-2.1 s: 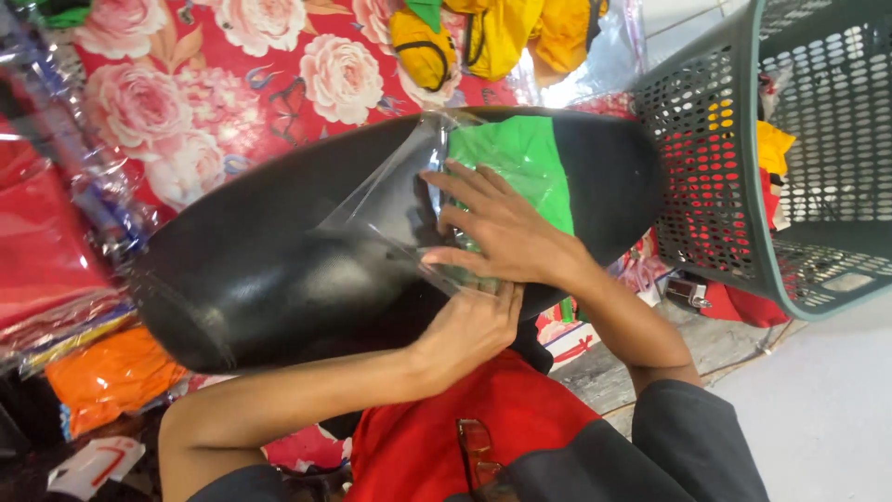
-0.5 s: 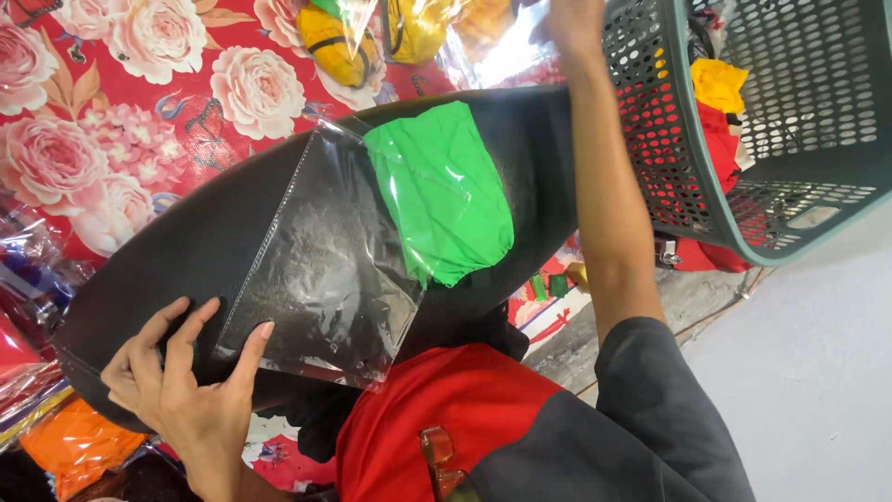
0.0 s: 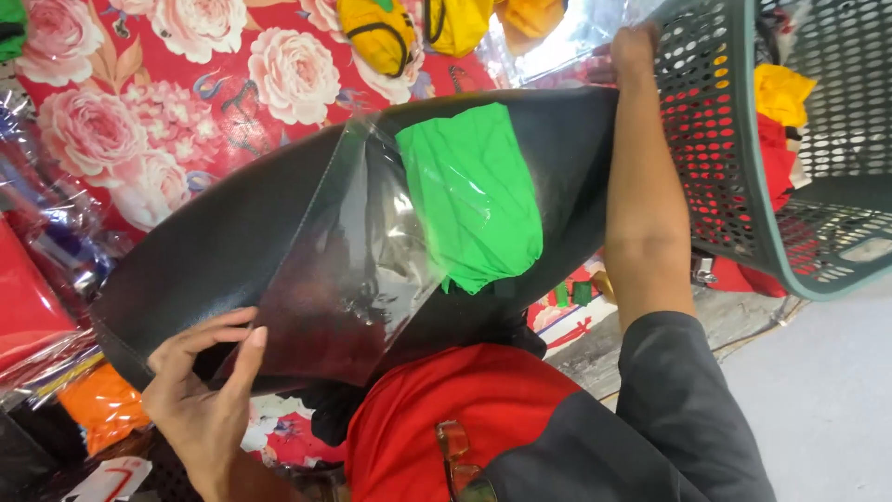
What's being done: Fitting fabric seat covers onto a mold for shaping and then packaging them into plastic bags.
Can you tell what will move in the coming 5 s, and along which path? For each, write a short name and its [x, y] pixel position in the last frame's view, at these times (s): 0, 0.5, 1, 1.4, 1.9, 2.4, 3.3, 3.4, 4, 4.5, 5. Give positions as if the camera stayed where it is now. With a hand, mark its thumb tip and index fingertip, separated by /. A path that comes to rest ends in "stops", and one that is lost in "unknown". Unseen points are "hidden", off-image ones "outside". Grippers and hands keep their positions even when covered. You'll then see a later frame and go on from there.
green fabric seat cover: [471, 195] [471, 195] [471, 195] [471, 195] [471, 195] [471, 195] [476, 202] [485, 205] [463, 228] [425, 217] [518, 295]
clear plastic bag: [355, 258] [286, 304] [245, 302] [170, 339] [249, 312] [247, 284] [332, 272] [337, 272] [296, 303] [296, 303] [296, 272]
left hand: [257, 326]/[241, 339] [139, 285]/[116, 261] [117, 273]/[120, 233] [29, 215]/outside unknown
right hand: [617, 32]/[609, 29] [557, 17]/outside [365, 266]/[357, 199] [329, 303]/[335, 243] [354, 293]/[378, 286] [383, 309]/[400, 285] [490, 276]/[547, 254] [503, 280]/[567, 251] [529, 319]/[596, 253] [496, 291]/[494, 242] [558, 314]/[591, 258]

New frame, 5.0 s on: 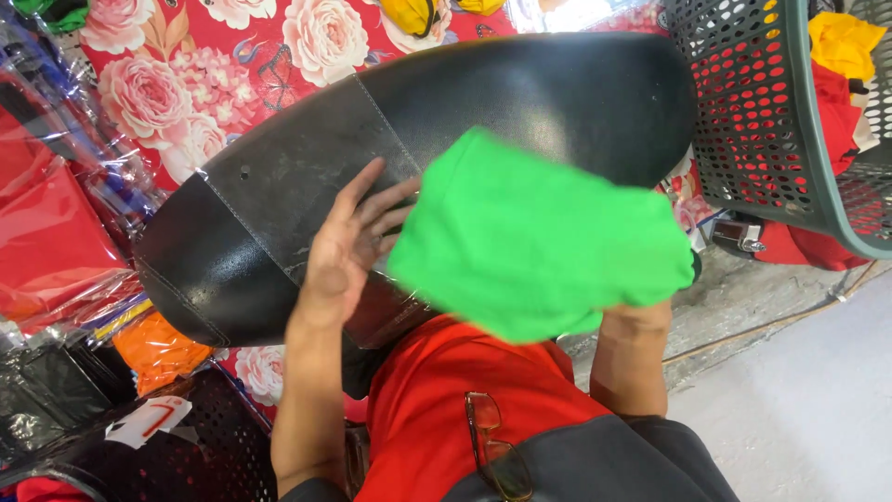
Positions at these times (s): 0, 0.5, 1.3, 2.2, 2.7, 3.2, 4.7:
green fabric seat cover: [537, 237] [482, 236] [598, 194] [593, 237] [576, 247] [559, 261] [566, 273]
clear plastic bag: [309, 184] [303, 173] [339, 192] [395, 167] [394, 157] [389, 155] [378, 152]
left hand: [366, 297]/[388, 166] [426, 262]/[423, 203] [412, 321]/[424, 269] [479, 213]/[489, 192] [470, 222]/[477, 208] [472, 221]/[472, 214] [469, 216]/[470, 238]
right hand: [578, 257]/[614, 198] [547, 266]/[553, 203] [646, 241]/[669, 196] [636, 268]/[665, 233] [623, 275]/[646, 243] [610, 282]/[632, 242] [616, 284]/[631, 250]

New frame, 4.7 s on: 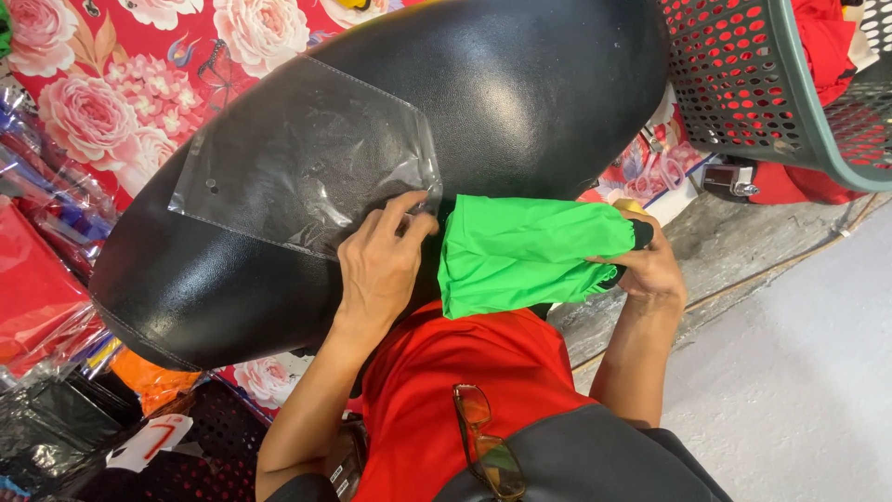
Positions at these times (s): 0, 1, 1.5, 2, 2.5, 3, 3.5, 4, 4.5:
green fabric seat cover: [537, 254] [509, 224] [508, 217] [505, 208] [470, 190] [417, 171] [423, 141] [394, 150] [383, 121]
clear plastic bag: [307, 160] [316, 159] [317, 168] [322, 179] [334, 161] [347, 171] [384, 151] [361, 155] [372, 143]
left hand: [416, 214]/[419, 238] [412, 212]/[430, 193] [421, 232]/[422, 230] [458, 243]/[455, 242] [475, 232]/[473, 235] [482, 242]/[480, 247] [492, 270]/[484, 274] [487, 254]/[475, 258] [495, 258]/[481, 266]
right hand: [586, 260]/[598, 224] [556, 225]/[567, 191] [556, 221]/[570, 191] [561, 226]/[574, 198] [514, 236]/[527, 196] [487, 234]/[489, 215] [503, 225]/[507, 230] [507, 197]/[491, 215] [499, 169]/[488, 174]

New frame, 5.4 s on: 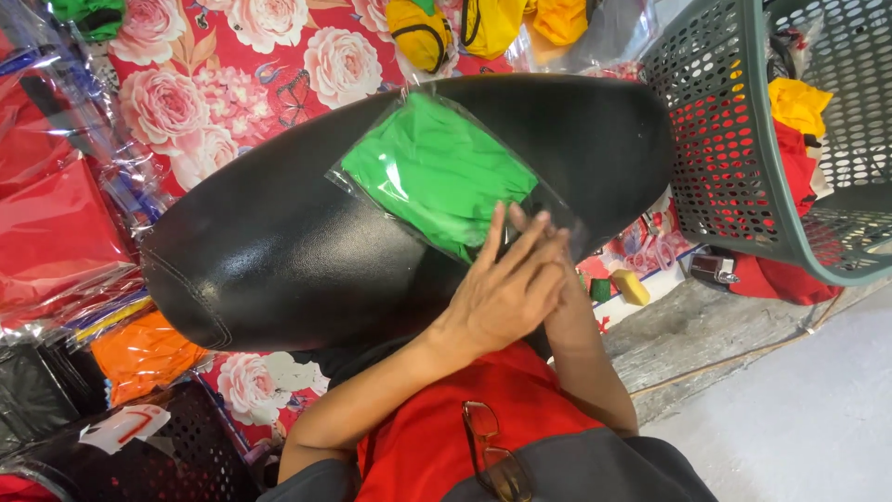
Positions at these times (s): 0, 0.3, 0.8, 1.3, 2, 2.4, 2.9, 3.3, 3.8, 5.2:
green fabric seat cover: [436, 173] [438, 173] [444, 179] [444, 175] [450, 203] [453, 199] [440, 206] [437, 201] [425, 201] [417, 210]
clear plastic bag: [449, 181] [450, 184] [453, 188] [462, 188] [472, 205] [476, 203] [460, 204] [459, 200] [460, 205] [448, 205]
left hand: [568, 283]/[555, 279] [581, 290]/[570, 279] [438, 204]/[441, 164] [377, 165]/[340, 122] [383, 207]/[367, 182] [376, 202]/[373, 193] [422, 215]/[388, 160] [390, 173]/[347, 132] [464, 232]/[439, 164] [519, 257]/[521, 193]
right hand: [522, 223]/[514, 219] [522, 222]/[514, 217] [518, 222]/[515, 216] [510, 209]/[517, 219] [520, 222]/[507, 221] [516, 214]/[511, 207] [514, 210]/[534, 219] [515, 202]/[521, 200] [522, 204]/[515, 186] [594, 190]/[593, 186]

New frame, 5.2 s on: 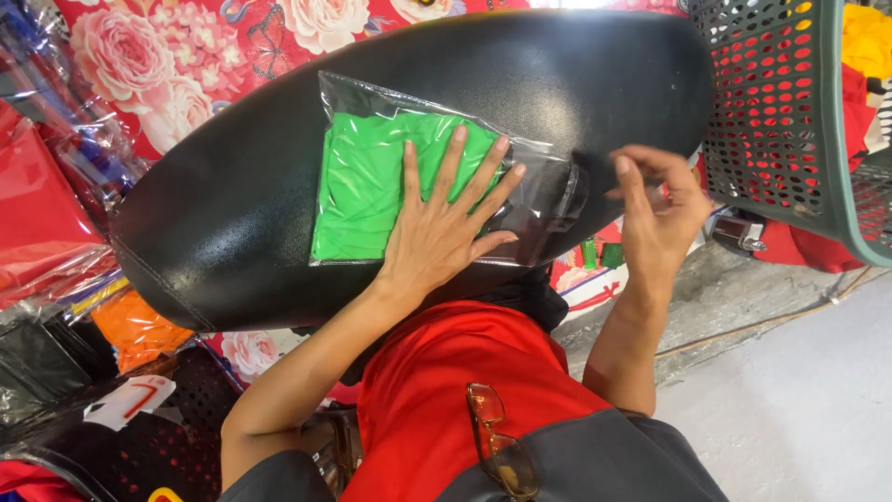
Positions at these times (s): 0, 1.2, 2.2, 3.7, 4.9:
green fabric seat cover: [404, 185] [392, 170] [431, 163] [384, 197] outside
clear plastic bag: [440, 179] [424, 160] [476, 164] [395, 196] outside
left hand: [522, 236]/[526, 165] [362, 175]/[344, 127] [523, 243]/[527, 162] [465, 283]/[471, 253] [137, 387]/[146, 360]
right hand: [614, 162]/[614, 156] [351, 195]/[320, 138] [589, 185]/[602, 172] [517, 189]/[508, 137] [85, 398]/[83, 349]

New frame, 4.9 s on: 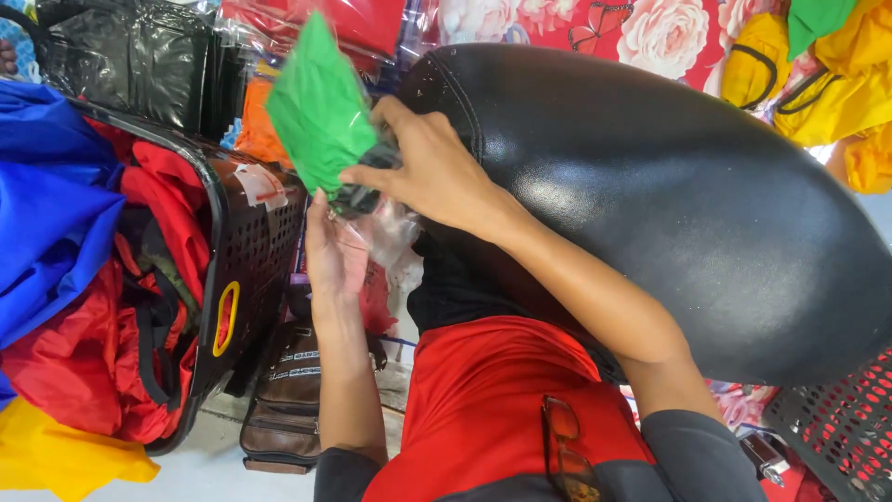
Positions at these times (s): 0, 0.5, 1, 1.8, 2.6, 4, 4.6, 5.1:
green fabric seat cover: [321, 112] [309, 146] [287, 121] [303, 112] stops
clear plastic bag: [332, 132] [317, 153] [303, 124] [319, 112] stops
black motorcycle seat mold: [634, 209] [634, 209] [634, 209] [634, 209] [615, 219] [597, 231] [584, 239] [568, 241]
left hand: [322, 189]/[337, 172] [330, 195]/[320, 192] [313, 151]/[316, 160] [363, 192]/[334, 195] [824, 182]/[836, 99] [792, 184]/[730, 142] [809, 171]/[735, 129] [807, 169]/[736, 116]
right hand: [346, 177]/[374, 136] [474, 140]/[503, 103] [507, 142]/[520, 119] [561, 155]/[580, 133] [890, 252]/outside outside outside outside

